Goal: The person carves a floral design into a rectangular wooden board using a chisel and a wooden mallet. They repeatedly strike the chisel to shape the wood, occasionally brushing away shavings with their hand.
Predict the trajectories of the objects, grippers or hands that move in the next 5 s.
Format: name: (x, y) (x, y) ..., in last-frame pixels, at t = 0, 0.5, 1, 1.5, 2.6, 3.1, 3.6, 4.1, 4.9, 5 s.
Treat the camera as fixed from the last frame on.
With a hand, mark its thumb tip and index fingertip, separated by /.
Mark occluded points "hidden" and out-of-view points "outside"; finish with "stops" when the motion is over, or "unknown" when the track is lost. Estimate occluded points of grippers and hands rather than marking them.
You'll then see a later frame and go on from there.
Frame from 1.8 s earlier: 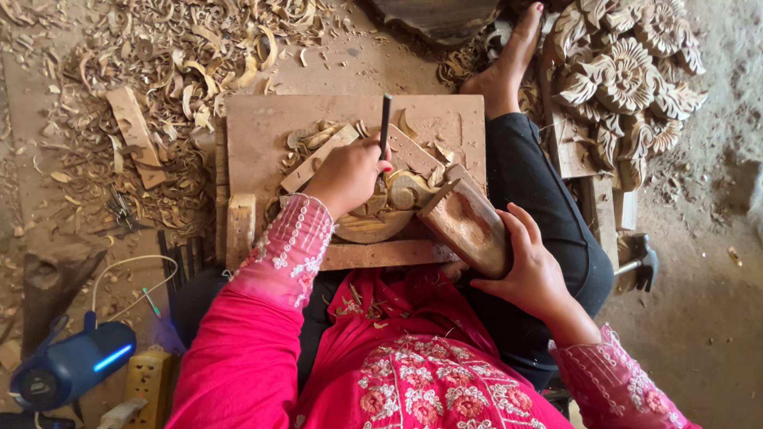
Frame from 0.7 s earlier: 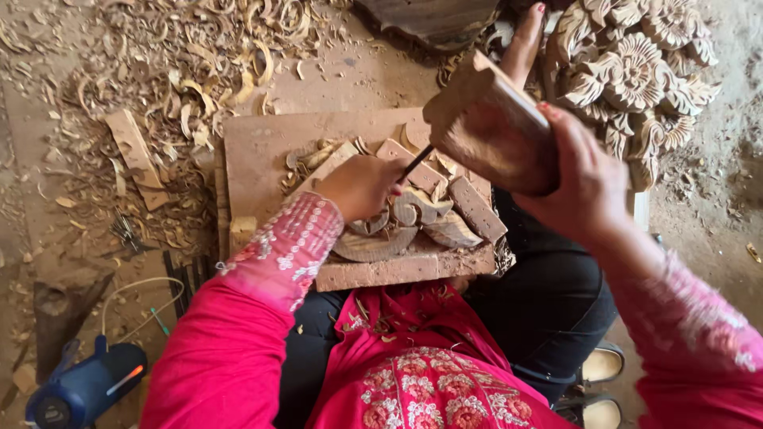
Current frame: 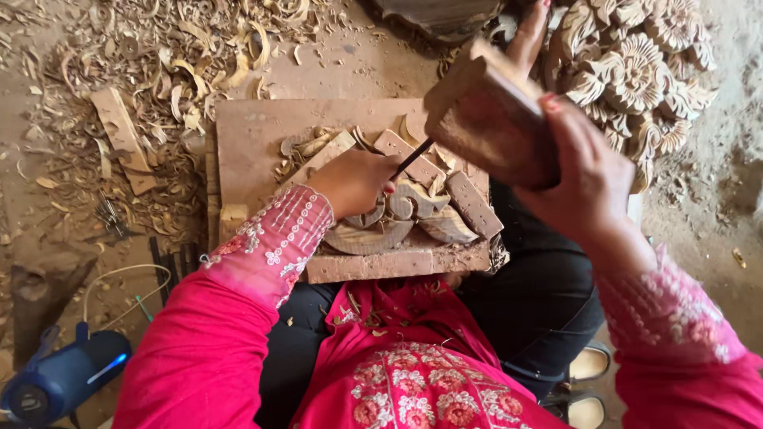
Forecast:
thin dark metal chisel: (405, 164) (380, 194) (355, 223) (409, 234) (490, 262) (434, 253) (435, 249) (432, 247) (413, 251) (425, 254)
chunky wooden mallet: (495, 122) (549, 137) (616, 261) (622, 259) (635, 256) (637, 252) (638, 252) (533, 284) (501, 296) (603, 338)
left hand: (373, 186)/(390, 172) (374, 190)/(367, 203) (371, 236)/(369, 233) (422, 257)/(415, 272) (472, 264)/(470, 250) (470, 277)/(466, 270) (470, 268)/(459, 266) (466, 262)/(448, 259) (444, 265)/(434, 263) (443, 262)/(433, 261)
right hand: (506, 164)/(546, 98) (518, 208)/(607, 139) (578, 300)/(666, 262) (582, 293)/(676, 260) (591, 291)/(688, 261) (593, 289)/(689, 260) (594, 290)/(691, 257) (529, 345)/(574, 311) (487, 367)/(551, 310) (504, 359)/(559, 309)

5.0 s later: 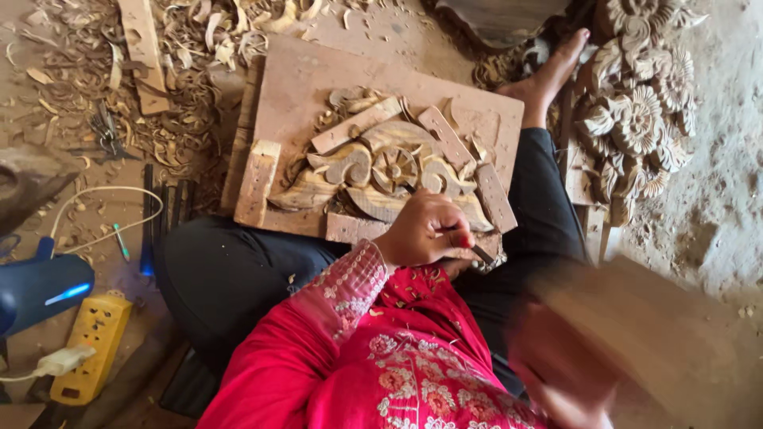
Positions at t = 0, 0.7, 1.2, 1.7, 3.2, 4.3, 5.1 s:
thin dark metal chisel: (453, 234) (431, 239) (300, 205) (313, 207) hidden (283, 173) (323, 141)
chunky wooden mallet: (608, 340) (544, 284) (478, 242) (473, 239) (430, 180) (394, 165) (475, 223)
left hand: (473, 244)/(457, 243) (469, 293)/(452, 277) (317, 199)/(309, 197) (327, 204)/(317, 201) (373, 167)/(363, 162) (338, 143)/(328, 149) (350, 144)/(339, 142)
right hand: (502, 349)/(574, 307) (507, 337)/(588, 276) (463, 288)/(515, 234) (458, 286)/(510, 232) (438, 181)/(389, 233) (432, 212)/(436, 146) (473, 273)/(511, 212)

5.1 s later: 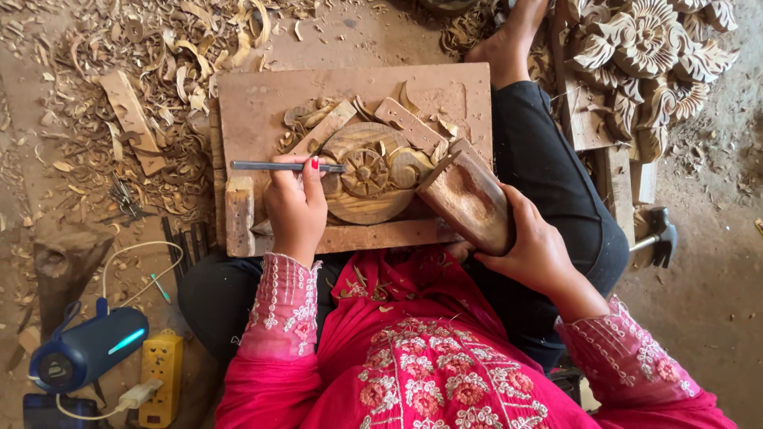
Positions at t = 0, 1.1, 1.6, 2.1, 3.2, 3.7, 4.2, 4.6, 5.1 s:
thin dark metal chisel: (287, 167) (318, 150) (325, 148) (315, 131) (340, 116) (325, 116) (301, 134) (347, 130) (358, 129)
chunky wooden mallet: (470, 205) (310, 60) (324, 69) (432, 77) (397, 32) (376, 39) (477, 219) (475, 219) (477, 207)
left hand: (314, 162)/(303, 162) (340, 147)/(329, 149) (331, 142)/(327, 146) (337, 140)/(329, 136) (354, 140)/(345, 129) (344, 135)/(339, 134) (329, 147)/(326, 150) (368, 147)/(359, 142) (371, 141)/(367, 143)
right hand: (479, 256)/(505, 184) (381, 93)/(334, 18) (386, 96)/(319, 35) (460, 145)/(490, 44) (435, 86)/outside (433, 95)/outside (488, 271)/(514, 198) (487, 271)/(514, 197) (488, 257)/(522, 184)

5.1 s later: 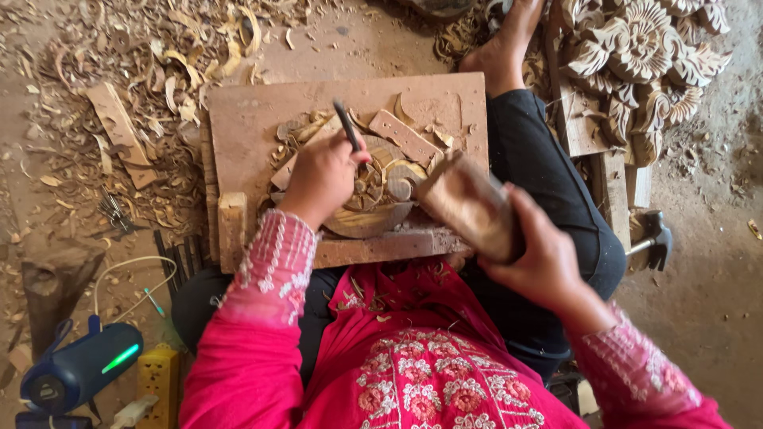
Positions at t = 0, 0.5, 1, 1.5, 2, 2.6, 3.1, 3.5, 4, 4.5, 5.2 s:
thin dark metal chisel: (351, 133) (364, 133) (378, 123) (344, 168) (467, 177) (432, 154) (411, 165) (413, 153) (420, 150) (403, 184) (382, 226)
chunky wooden mallet: (471, 209) (547, 49) (451, 67) (528, 109) (568, 197) (569, 198) (503, 114) (497, 111) (515, 118) (582, 199) (568, 218)
left hand: (364, 146)/(360, 148) (371, 152)/(364, 151) (368, 147)/(373, 124) (335, 182)/(352, 162) (464, 193)/(461, 168) (446, 140)/(452, 145) (424, 133)/(440, 143) (420, 139)/(433, 146) (442, 135)/(444, 145) (408, 229)/(397, 232) (420, 223)/(367, 179)
right hand: (483, 258)/(514, 184) (488, 80)/outside (479, 108)/(509, 36) (514, 188)/(588, 93) (555, 250)/(614, 182) (559, 248)/(615, 180) (528, 216)/(551, 111) (506, 206)/(547, 74) (516, 205)/(570, 67) (564, 244)/(625, 163) (548, 259)/(605, 186)

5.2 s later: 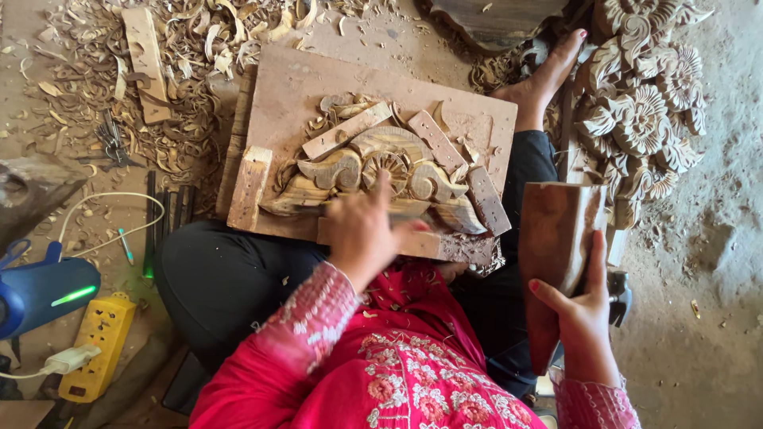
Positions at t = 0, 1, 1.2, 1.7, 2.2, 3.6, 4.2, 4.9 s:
thin dark metal chisel: (387, 218) (482, 238) (468, 213) (451, 193) (451, 200) (438, 232) (440, 221) (432, 227)
chunky wooden mallet: (558, 253) (546, 260) (547, 261) (624, 251) (628, 286) (567, 262) (622, 333) (524, 272)
left hand: (426, 225)/(385, 169) (499, 247)/(482, 239) (500, 226)/(489, 224) (474, 196)/(464, 205) (471, 203)/(459, 208) (469, 232)/(454, 244) (455, 209)/(438, 235) (450, 207)/(440, 224)
right hand: (533, 286)/(595, 231) (518, 289)/(578, 236) (521, 289)/(580, 237) (561, 306)/(671, 251) (509, 311)/(548, 254) (524, 318)/(616, 256) (512, 335)/(594, 283) (495, 333)/(558, 294)

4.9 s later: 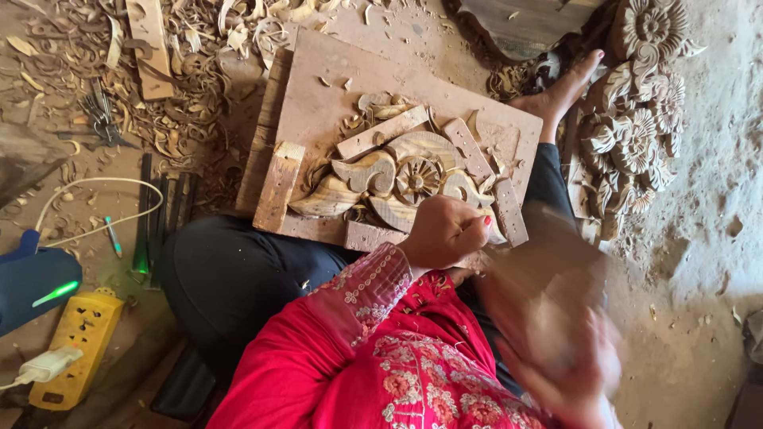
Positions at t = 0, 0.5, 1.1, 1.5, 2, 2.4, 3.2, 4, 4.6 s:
thin dark metal chisel: (462, 242) (456, 246) (345, 192) (353, 195) (366, 193) hidden hidden (359, 220) hidden
chunky wooden mallet: (546, 292) (533, 258) (480, 243) (477, 243) (520, 216) (416, 132) (413, 167) (521, 194) (606, 241)
left hand: (484, 224)/(469, 238) (459, 254)/(460, 250) (368, 189)/(358, 183) (376, 188)/(365, 181) (391, 185)/(384, 181) (381, 192)/(379, 180) (393, 184)/(370, 151) (384, 208)/(373, 201) (391, 201)/(390, 193)
right hand: (511, 348)/(584, 318) (507, 298)/(574, 246) (464, 295)/(521, 237) (466, 291)/(520, 234) (502, 277)/(591, 214) (492, 172)/(479, 188) (461, 189)/(449, 169) (534, 242)/(587, 179) (573, 263)/outside

